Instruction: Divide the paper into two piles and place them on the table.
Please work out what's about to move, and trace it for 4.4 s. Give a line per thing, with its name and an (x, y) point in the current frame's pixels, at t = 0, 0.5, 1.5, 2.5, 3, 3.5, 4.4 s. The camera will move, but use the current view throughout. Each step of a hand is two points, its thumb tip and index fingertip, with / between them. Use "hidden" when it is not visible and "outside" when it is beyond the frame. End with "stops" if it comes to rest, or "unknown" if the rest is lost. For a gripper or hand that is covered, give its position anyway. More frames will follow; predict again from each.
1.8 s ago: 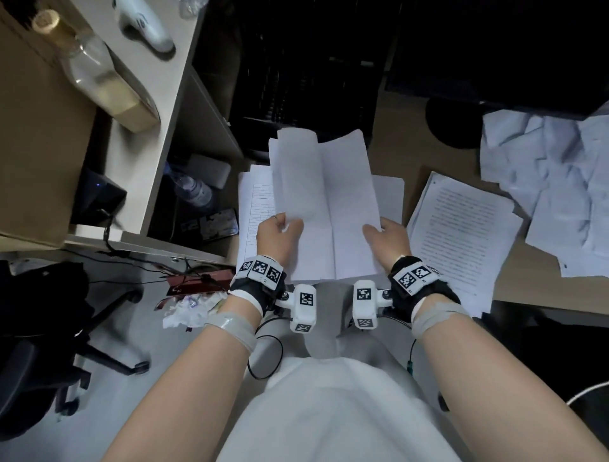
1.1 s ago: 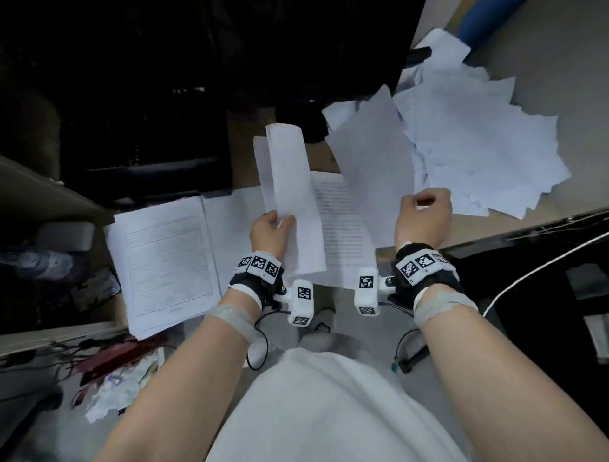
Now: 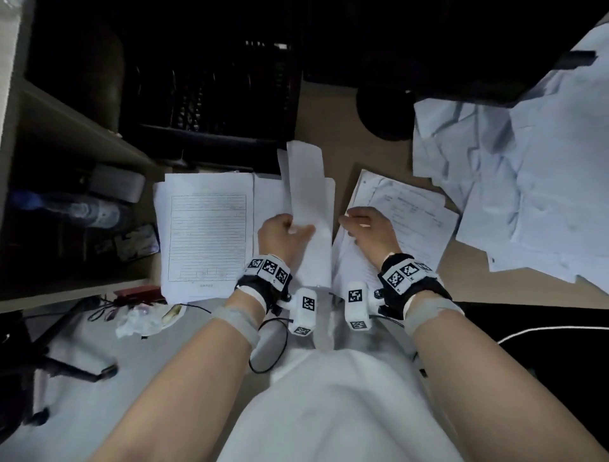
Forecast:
bundle of blank white sheets: (308, 210) (321, 221) (286, 238) (295, 242) (294, 240) (293, 241) (303, 241)
left hand: (314, 227)/(304, 235) (328, 233)/(334, 241) (254, 252)/(260, 262) (269, 248)/(246, 226) (250, 252)/(234, 237) (235, 252)/(229, 242) (266, 254)/(253, 238)
right hand: (340, 218)/(347, 214) (346, 238)/(341, 216) (345, 252)/(357, 258) (327, 249)/(348, 245) (322, 250)/(344, 240) stops

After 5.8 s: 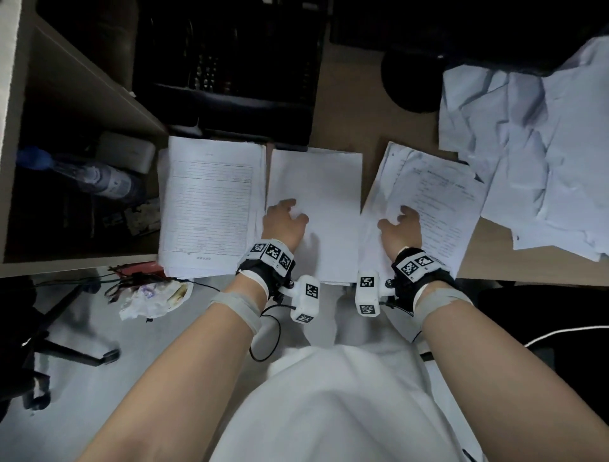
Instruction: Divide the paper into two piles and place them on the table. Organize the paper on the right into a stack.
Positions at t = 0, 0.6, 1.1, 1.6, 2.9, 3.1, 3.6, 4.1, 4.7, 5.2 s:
stack of printed text pages: (423, 214) (428, 219) (422, 208) (415, 210) (453, 177) stops
bunch of loose white papers: (566, 162) (566, 162) (566, 162) (566, 162) (552, 153) (554, 153) (520, 157) (523, 138) (539, 173) (527, 174)
left hand: (303, 218)/(295, 203) (408, 220)/(373, 205) (403, 206)/(371, 202) (389, 207)/(358, 199) (573, 148)/(530, 138) (568, 153)/(553, 153) (533, 187)/(535, 180) (537, 158)/(537, 162) (545, 146)/(514, 126) (556, 166)/(527, 135)
right hand: (383, 223)/(402, 210) (447, 216)/(446, 215) (444, 201)/(445, 202) (446, 211)/(444, 220) outside outside outside/(586, 189) outside outside outside

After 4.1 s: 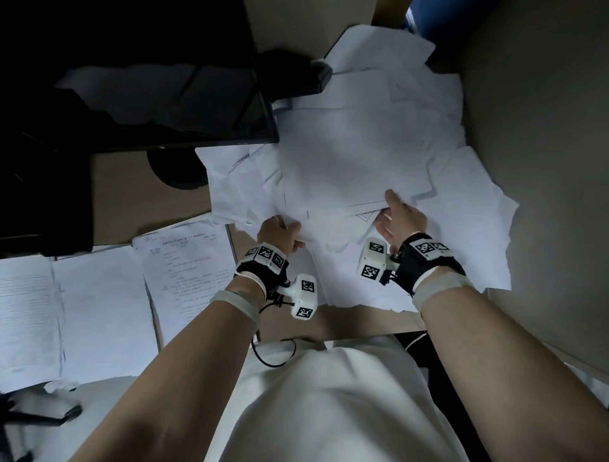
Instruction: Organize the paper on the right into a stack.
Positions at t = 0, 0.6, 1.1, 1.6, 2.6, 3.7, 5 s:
bunch of loose white papers: (354, 167) (381, 201) (373, 207) (386, 214) (389, 218) (379, 214) (378, 226)
left hand: (299, 223)/(295, 229) (297, 214)/(270, 194) (320, 227)/(295, 195) (330, 216)/(308, 197) (328, 230)/(318, 220) (336, 212)/(305, 198) (306, 230)/(302, 224)
right hand: (385, 193)/(382, 207) (435, 246)/(432, 242) (414, 249)/(412, 261) (426, 244)/(423, 246) (429, 255)/(449, 254) (408, 241)/(435, 242) (388, 248)/(411, 260)

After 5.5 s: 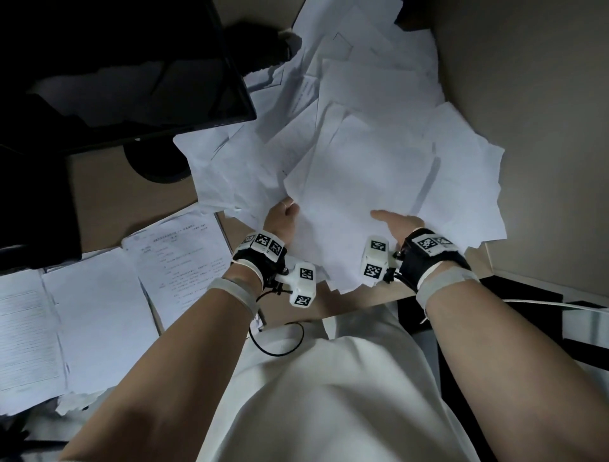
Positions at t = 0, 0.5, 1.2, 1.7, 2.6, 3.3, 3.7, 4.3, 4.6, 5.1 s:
bunch of loose white papers: (360, 191) (416, 196) (340, 212) (346, 212) (353, 204) (347, 215) (357, 205) (344, 201) (338, 203) (332, 215)
left hand: (293, 207)/(296, 213) (301, 177)/(289, 160) (298, 215)/(281, 209) (305, 217)/(301, 218) (294, 206)/(277, 197) (276, 175)/(278, 176) (300, 199)/(288, 204) (280, 199)/(284, 215) (271, 206)/(278, 204) (303, 196)/(270, 205)
right hand: (377, 207)/(398, 224) (446, 229)/(462, 222) (366, 177)/(356, 156) (359, 199)/(354, 156) (373, 198)/(405, 196) (400, 205)/(397, 189) (403, 197)/(430, 201) (387, 176)/(396, 175) (386, 178)/(391, 170) (327, 200)/(344, 186)

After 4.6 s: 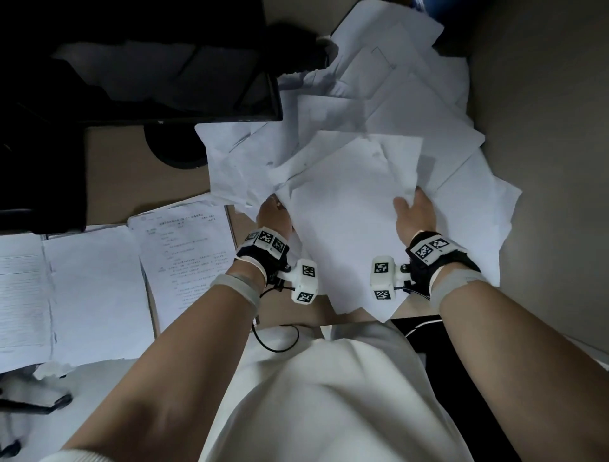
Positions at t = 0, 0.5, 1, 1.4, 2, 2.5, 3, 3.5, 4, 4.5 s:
bunch of loose white papers: (350, 214) (342, 225) (385, 195) (391, 194) (396, 217) (390, 232) (398, 212) (387, 203) (365, 208) (369, 214)
left hand: (284, 207)/(290, 207) (316, 203)/(282, 206) (338, 187)/(328, 169) (350, 180)/(330, 148) (348, 164)/(339, 151) (328, 201)/(325, 201) (314, 214)/(317, 221) (304, 229)/(303, 223) (313, 206)/(306, 218) (328, 211)/(314, 194)
right hand: (402, 198)/(408, 191) (340, 210)/(358, 198) (404, 200)/(427, 207) (406, 194)/(427, 210) (423, 215)/(421, 214) (431, 225)/(429, 223) (437, 229)/(439, 235) (431, 218)/(426, 226) (389, 201)/(415, 217) (399, 232)/(404, 232)

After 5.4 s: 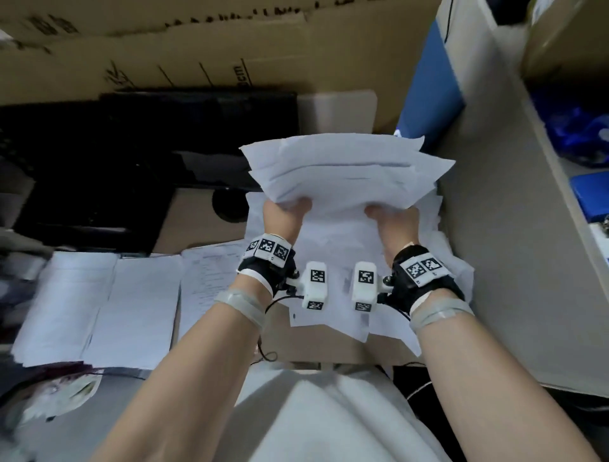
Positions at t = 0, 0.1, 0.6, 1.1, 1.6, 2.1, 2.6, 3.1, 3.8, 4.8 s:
bunch of loose white papers: (343, 195) (340, 190) (319, 226) (323, 231) (329, 227) (363, 209) (369, 210) (345, 225) (386, 226) (347, 222)
left hand: (307, 207)/(304, 196) (301, 203)/(298, 190) (287, 221)/(274, 209) (286, 219)/(281, 211) (307, 234)/(301, 233) (349, 231)/(345, 238) (351, 221)/(352, 224) (325, 223)/(303, 221) (349, 218)/(340, 212) (326, 219)/(318, 227)
right hand: (370, 210)/(377, 210) (365, 203)/(370, 197) (347, 223)/(355, 213) (353, 220)/(354, 218) (348, 238)/(353, 241) (387, 186)/(391, 187) (388, 198)/(404, 192) (357, 223)/(367, 223) (402, 236)/(413, 246) (375, 204)/(371, 206)

